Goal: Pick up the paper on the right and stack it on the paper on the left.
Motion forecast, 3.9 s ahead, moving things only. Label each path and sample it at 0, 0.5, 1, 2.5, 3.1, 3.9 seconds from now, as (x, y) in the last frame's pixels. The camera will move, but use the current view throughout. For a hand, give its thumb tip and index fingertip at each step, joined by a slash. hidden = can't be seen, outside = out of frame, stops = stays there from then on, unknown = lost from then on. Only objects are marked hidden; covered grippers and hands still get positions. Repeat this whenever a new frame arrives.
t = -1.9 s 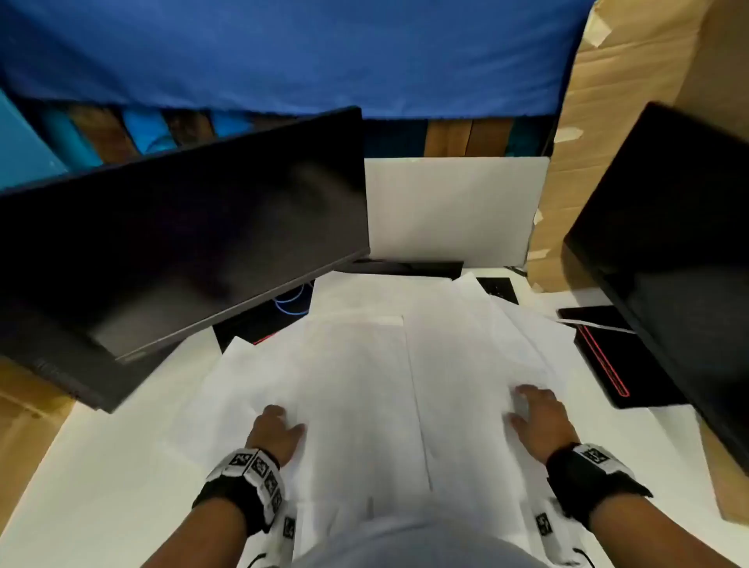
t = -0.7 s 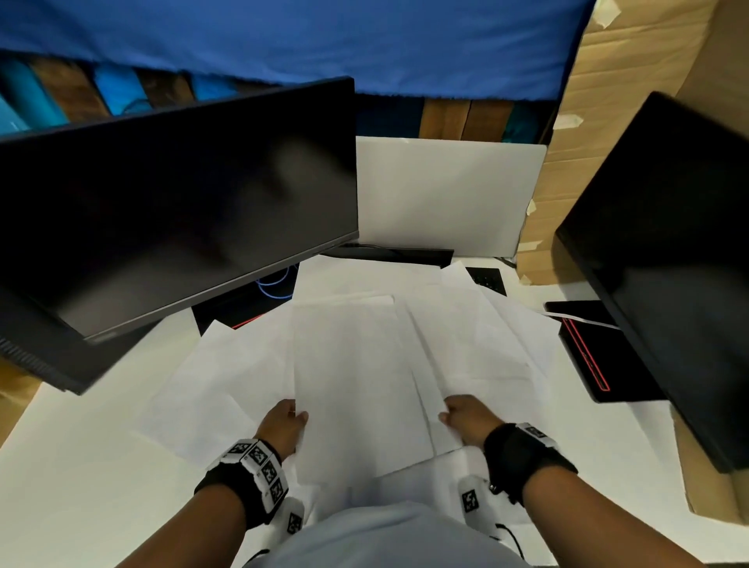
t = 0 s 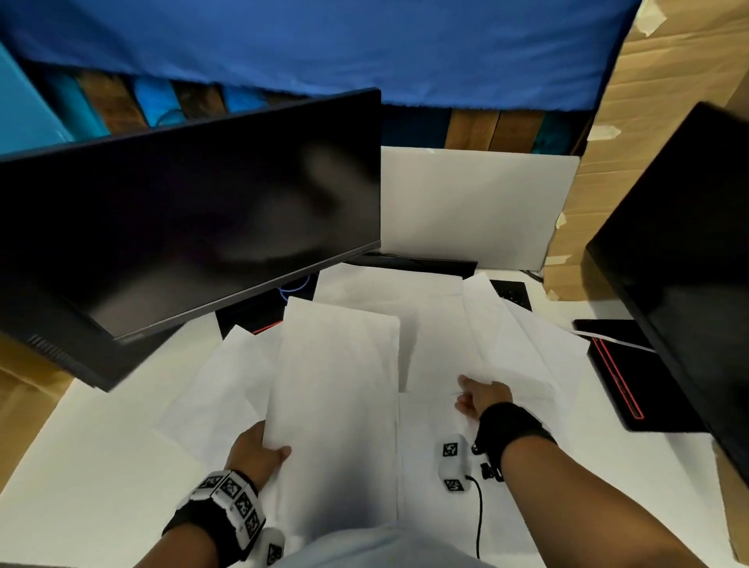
stack of white paper: (336, 416) (332, 413) (311, 402) (302, 425) (305, 419) (352, 408)
white paper sheet: (474, 351) (507, 235) (467, 439) (401, 466) (414, 460) hidden
left hand: (290, 455)/(284, 435) (276, 426)/(279, 423) (254, 421)/(252, 421) (246, 442)/(247, 440) (247, 439)/(249, 437) (288, 420)/(291, 418)
right hand: (457, 381)/(469, 384) (610, 250)/(617, 250) (530, 459)/(542, 465) (450, 479)/(446, 408) (471, 420)/(454, 389) (424, 391)/(424, 376)

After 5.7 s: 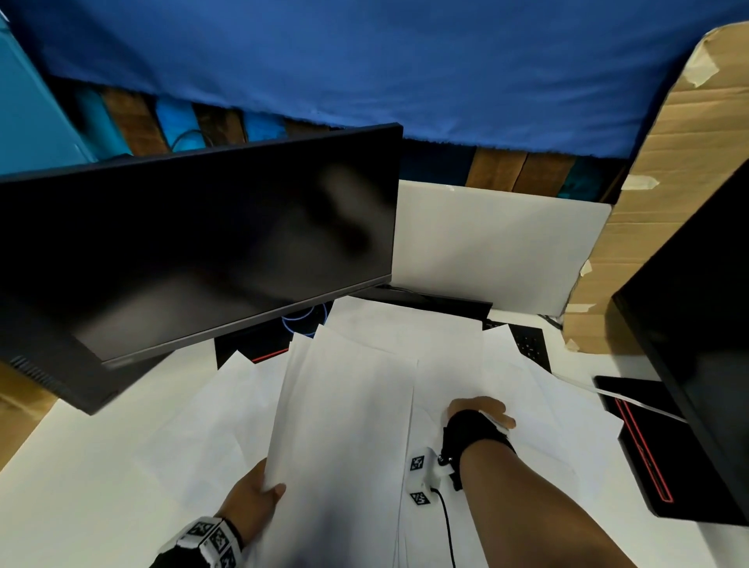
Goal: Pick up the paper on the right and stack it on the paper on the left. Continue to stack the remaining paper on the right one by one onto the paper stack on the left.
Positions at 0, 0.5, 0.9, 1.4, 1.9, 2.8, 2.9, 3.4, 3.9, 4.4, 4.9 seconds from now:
stack of white paper: (339, 451) (342, 452) (332, 451) (295, 437) (293, 449) (305, 451) (305, 450) (303, 450) (323, 447) (349, 452) (336, 460)
fanned white paper sheets: (456, 375) (453, 395) (450, 411) (447, 430) (425, 444) (435, 448) (441, 453) (433, 459) (485, 318) hidden hidden
left hand: (280, 490)/(286, 461) (283, 488)/(287, 462) (277, 485)/(282, 464) (239, 485)/(241, 470) (241, 489)/(241, 476) (248, 488)/(244, 474) (248, 487)/(243, 474) (248, 488)/(245, 472) (269, 479)/(267, 462) (287, 454)/(289, 454) (280, 468)/(279, 455)

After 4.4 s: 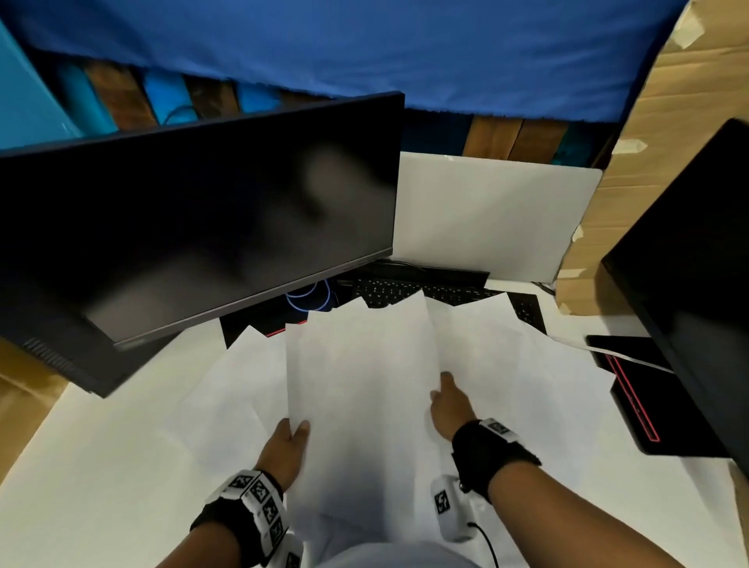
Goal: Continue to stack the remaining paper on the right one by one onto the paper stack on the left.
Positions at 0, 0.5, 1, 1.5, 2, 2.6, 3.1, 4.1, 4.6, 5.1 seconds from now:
stack of white paper: (363, 416) (351, 425) (330, 425) (332, 430) (332, 428) (362, 423) (353, 442) (362, 423) (346, 416) (351, 419)
white paper sheet: hidden (473, 404) (466, 407) (477, 425) (468, 434) (537, 245) (393, 344) hidden hidden hidden
white paper sheet: hidden hidden hidden hidden hidden hidden hidden (505, 397) (488, 425) (474, 417)
left hand: (305, 420)/(305, 421) (297, 434)/(295, 424) (277, 435)/(274, 435) (278, 435)/(272, 434) (279, 435)/(274, 433) (307, 431)/(306, 425) (310, 418)/(310, 419) (322, 442)/(312, 428) (294, 437)/(296, 428) (298, 438)/(296, 431)
right hand: (438, 394)/(439, 375) (449, 384)/(465, 388) (508, 399)/(517, 392) (537, 408)/(540, 417) (522, 432)/(541, 415) (621, 268)/(617, 254) (460, 333)/(448, 313) (499, 394)/(496, 396) (572, 384)/(562, 390) (519, 394)/(529, 415)

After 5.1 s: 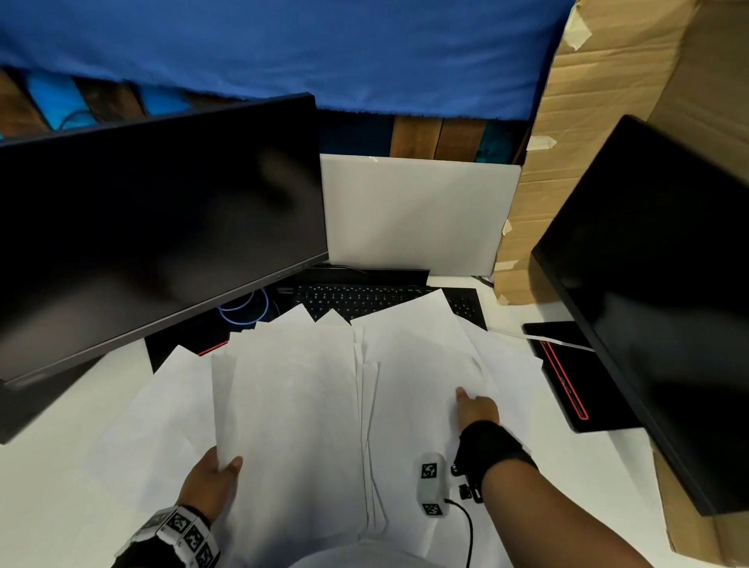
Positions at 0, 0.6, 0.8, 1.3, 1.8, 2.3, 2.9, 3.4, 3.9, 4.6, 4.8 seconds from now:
stack of white paper: (295, 433) (297, 431) (296, 434) (289, 455) (308, 434) (310, 430) (298, 433) (294, 436) (296, 435) (302, 446) (302, 444)
white paper sheet: (419, 416) (403, 421) (427, 393) (340, 372) hidden hidden hidden hidden hidden hidden hidden
pair of white paper sheets: hidden hidden hidden hidden (438, 374) (438, 374) (428, 396) (446, 399) (427, 395) (410, 278) (310, 406)
left hand: (236, 461)/(235, 453) (239, 460)/(237, 451) (239, 458)/(239, 451) (239, 428)/(250, 439) (263, 474)/(259, 442) (261, 479)/(261, 447) (259, 477)/(248, 452) (245, 481)/(239, 456) (240, 485)/(235, 460) (249, 451)/(246, 448) unknown
right hand: (459, 389)/(471, 408) (420, 415)/(428, 408) (467, 362)/(474, 351) (400, 340)/(401, 330) (315, 424)/(321, 384) (397, 359)/(412, 336) (457, 396)/(478, 400) (511, 393)/(512, 379) (470, 392)/(532, 400) (469, 281)/(474, 273) (364, 372)/(361, 360)

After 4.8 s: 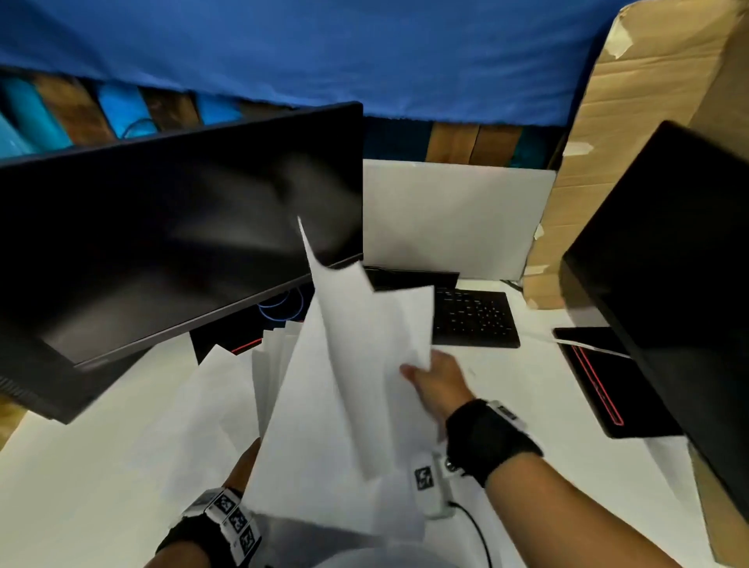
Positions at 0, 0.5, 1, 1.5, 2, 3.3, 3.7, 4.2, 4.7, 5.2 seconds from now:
stack of white paper: (338, 437) (338, 431) (332, 435) (327, 431) (333, 434) (315, 433) (318, 436) (343, 441) (344, 435) (278, 437)
small bundle of white paper: hidden (453, 400) (453, 400) (453, 400) (443, 417) (435, 437) (441, 435) (471, 270) hidden hidden
right hand: (401, 368)/(398, 356) (406, 392)/(410, 378) (396, 390)/(400, 391) (372, 389)/(388, 395) (400, 402)/(418, 414) (433, 440)/(482, 431) (466, 438)/(473, 441) (522, 275)/(528, 257) (412, 409)/(409, 381) (393, 424)/(427, 402)

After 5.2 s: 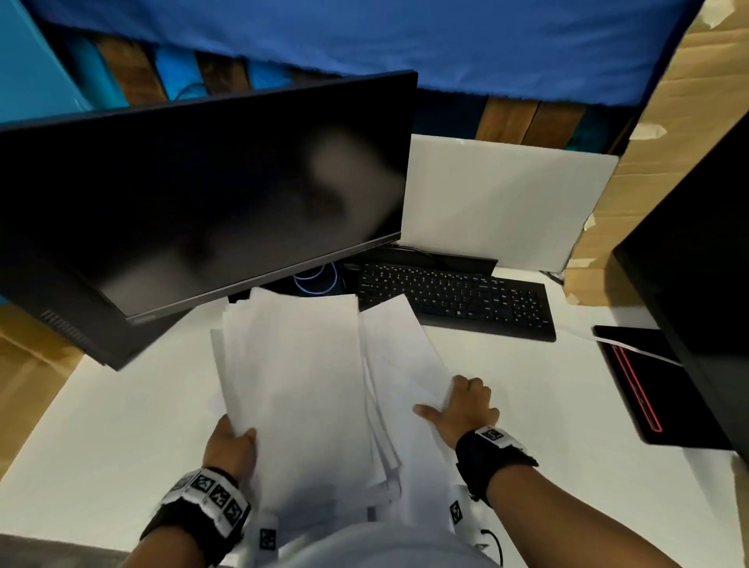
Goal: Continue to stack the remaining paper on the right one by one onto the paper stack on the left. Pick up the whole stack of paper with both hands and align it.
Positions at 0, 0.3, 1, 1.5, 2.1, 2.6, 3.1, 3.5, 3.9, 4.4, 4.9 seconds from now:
stack of white paper: (307, 404) (319, 403) (328, 397) (349, 401) (349, 409) (367, 409) (361, 406) (355, 403) (364, 406) (383, 406) (414, 367)
curled white paper sheets: (410, 392) (413, 393) (481, 405) (532, 335) (396, 376) hidden hidden hidden hidden hidden hidden
white paper sheet: hidden hidden hidden (456, 451) hidden hidden (448, 430) (455, 393) (497, 285) hidden hidden
left hand: (251, 433)/(242, 421) (269, 429)/(257, 419) (271, 420)/(263, 406) (295, 417)/(292, 394) (294, 389)/(301, 397) (308, 405)/(303, 398) (303, 415)/(296, 400) (298, 416)/(292, 406) (309, 412)/(306, 405) (345, 386)/(324, 393) (352, 375)/(364, 340)
right hand: (419, 404)/(454, 386) (409, 411)/(439, 380) (512, 406)/(521, 401) (569, 336)/(587, 316) (433, 367)/(443, 355) (448, 383)/(452, 373) (440, 401)/(468, 378) (492, 388)/(501, 378) (561, 297)/(562, 284) (447, 404)/(453, 395) (462, 369)/(488, 343)

